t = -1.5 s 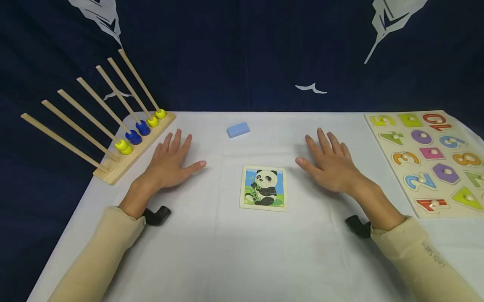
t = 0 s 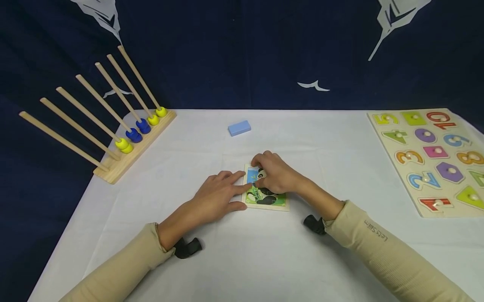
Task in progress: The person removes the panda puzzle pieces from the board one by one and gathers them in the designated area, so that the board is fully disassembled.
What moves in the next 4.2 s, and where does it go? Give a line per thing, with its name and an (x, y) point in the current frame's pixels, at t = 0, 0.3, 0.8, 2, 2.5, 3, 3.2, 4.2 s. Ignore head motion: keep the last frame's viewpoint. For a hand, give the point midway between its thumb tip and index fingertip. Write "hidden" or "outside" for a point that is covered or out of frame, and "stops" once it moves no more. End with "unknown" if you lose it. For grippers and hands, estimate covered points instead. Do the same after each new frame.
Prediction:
blue sky corner puzzle piece: (253, 175) (252, 175) (253, 174) (252, 173) (269, 169) (302, 170) stops
right hand: (259, 178) (259, 177) (258, 177) (259, 173) (275, 170) (308, 171) stops

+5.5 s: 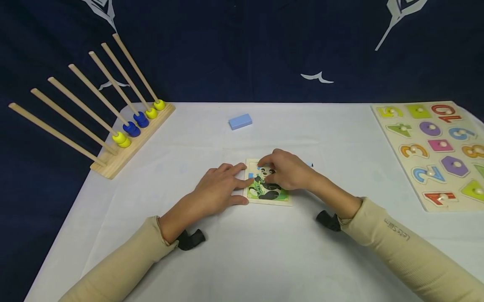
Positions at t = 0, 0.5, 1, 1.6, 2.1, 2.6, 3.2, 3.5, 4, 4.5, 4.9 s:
panda face puzzle piece: (266, 170) (267, 169) (268, 167) (267, 167) (271, 163) (292, 164) (323, 167) stops
right hand: (268, 173) (267, 174) (271, 167) (273, 165) (280, 161) (300, 163) (331, 166) stops

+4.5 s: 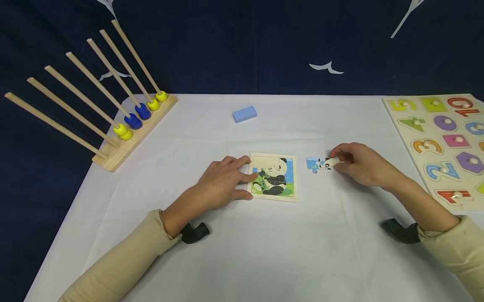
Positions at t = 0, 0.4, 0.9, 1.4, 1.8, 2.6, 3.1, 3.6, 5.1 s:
panda ear and sky corner puzzle piece: (287, 164) (287, 164) (287, 164) (287, 164) (287, 166) (288, 165) (286, 163) (286, 161) (316, 165)
right hand: (337, 164) (337, 163) (319, 166) (293, 168) (286, 171) (289, 173) (287, 169) (291, 164) (321, 166)

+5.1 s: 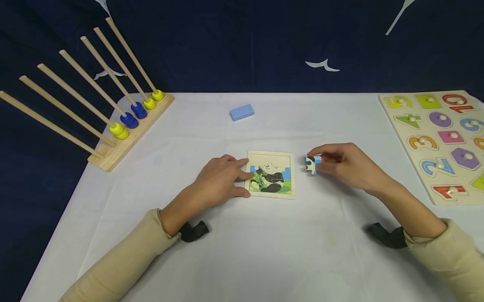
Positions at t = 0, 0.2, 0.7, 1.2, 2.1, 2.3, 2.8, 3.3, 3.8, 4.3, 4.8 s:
panda ear and sky corner puzzle piece: (313, 162) (322, 162) (344, 159) (349, 161) stops
right hand: (318, 163) (327, 162) (348, 159) (353, 161) (351, 163) (351, 161) (338, 162) (300, 170) (268, 175) stops

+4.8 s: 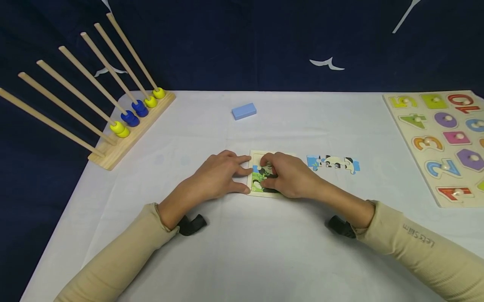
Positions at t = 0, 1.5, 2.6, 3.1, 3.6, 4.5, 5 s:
bamboo and sky edge puzzle piece: (259, 172) (259, 171) (262, 169) (291, 175) (308, 176) (316, 178) (316, 178)
right hand: (267, 176) (267, 175) (273, 170) (301, 175) (320, 178) (326, 178) (327, 178)

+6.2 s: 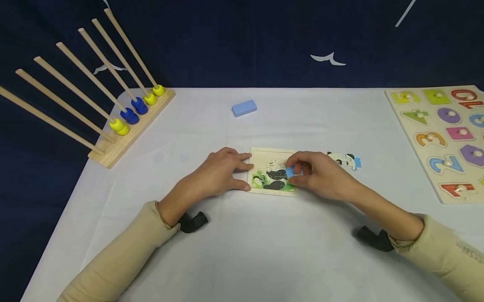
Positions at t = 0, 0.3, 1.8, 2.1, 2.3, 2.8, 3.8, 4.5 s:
black and white panda chest puzzle piece: (275, 171) (275, 171) (274, 168) (274, 168) (274, 168) (279, 168) (315, 173) (338, 176)
right hand: (294, 177) (279, 172) (279, 171) (280, 169) (279, 169) (285, 169) (322, 174) (344, 176)

